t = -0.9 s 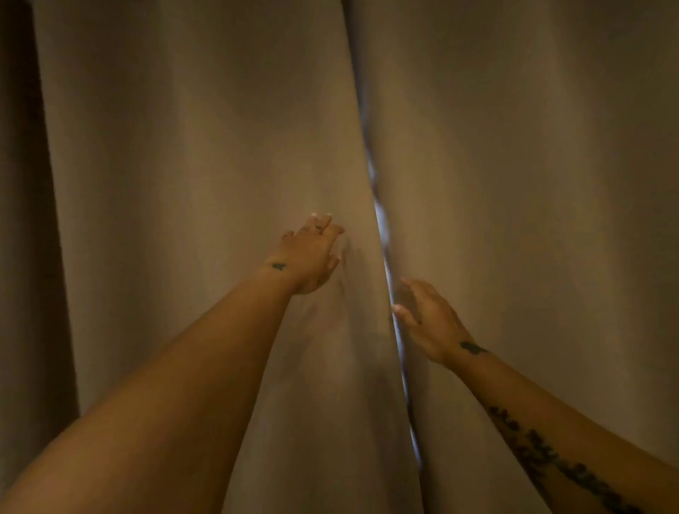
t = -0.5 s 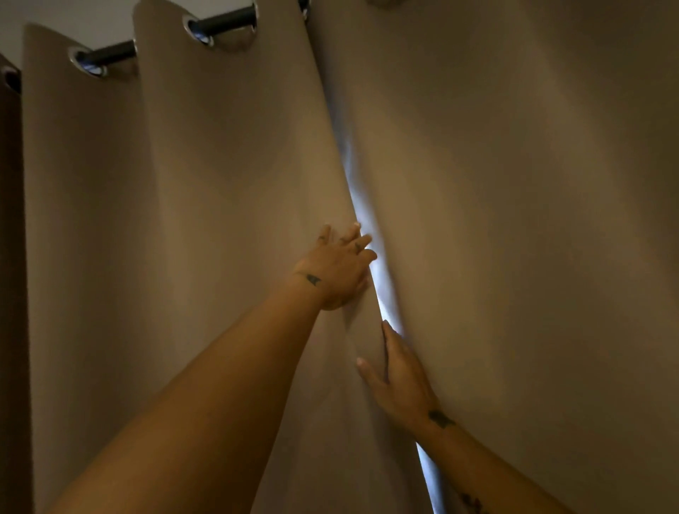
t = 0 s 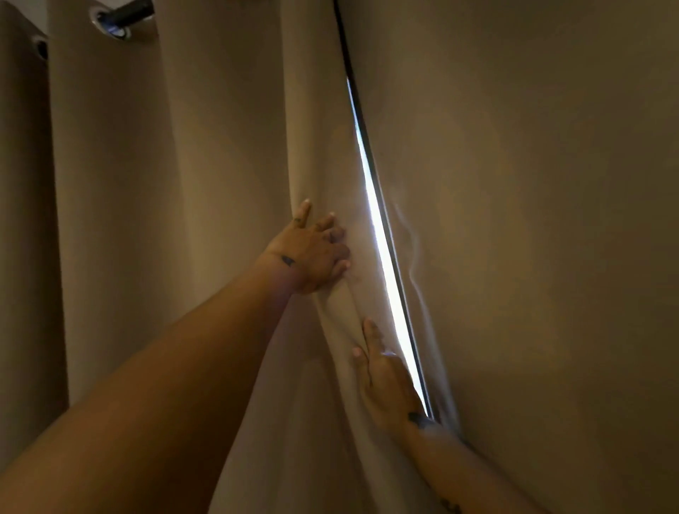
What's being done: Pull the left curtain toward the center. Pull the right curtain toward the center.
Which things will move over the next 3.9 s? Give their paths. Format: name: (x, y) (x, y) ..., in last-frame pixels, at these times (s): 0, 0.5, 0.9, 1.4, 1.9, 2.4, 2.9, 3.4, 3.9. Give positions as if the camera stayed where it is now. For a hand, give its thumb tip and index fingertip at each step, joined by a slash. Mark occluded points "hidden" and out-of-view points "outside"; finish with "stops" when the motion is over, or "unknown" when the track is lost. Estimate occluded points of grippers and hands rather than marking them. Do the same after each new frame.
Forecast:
beige grommet curtain panel: (212, 249) (183, 264) (148, 310) (69, 315) (34, 332) (46, 346) (84, 372) (141, 353) hidden
left hand: (351, 257)/(354, 246) (266, 278)/(272, 253) (187, 296)/(194, 274) (64, 316)/(78, 293) (17, 323)/(30, 300) (38, 326)/(51, 300) (126, 328)/(132, 297) (260, 347)/(274, 318) (375, 364)/(374, 325)
right hand: (355, 345)/(368, 310) (266, 356)/(276, 332) (178, 370)/(193, 342) (35, 386)/(75, 364) (12, 392)/(28, 376) (27, 402)/(46, 380) (178, 406)/(202, 371) (316, 364)/(337, 325) (427, 289)/(426, 241)

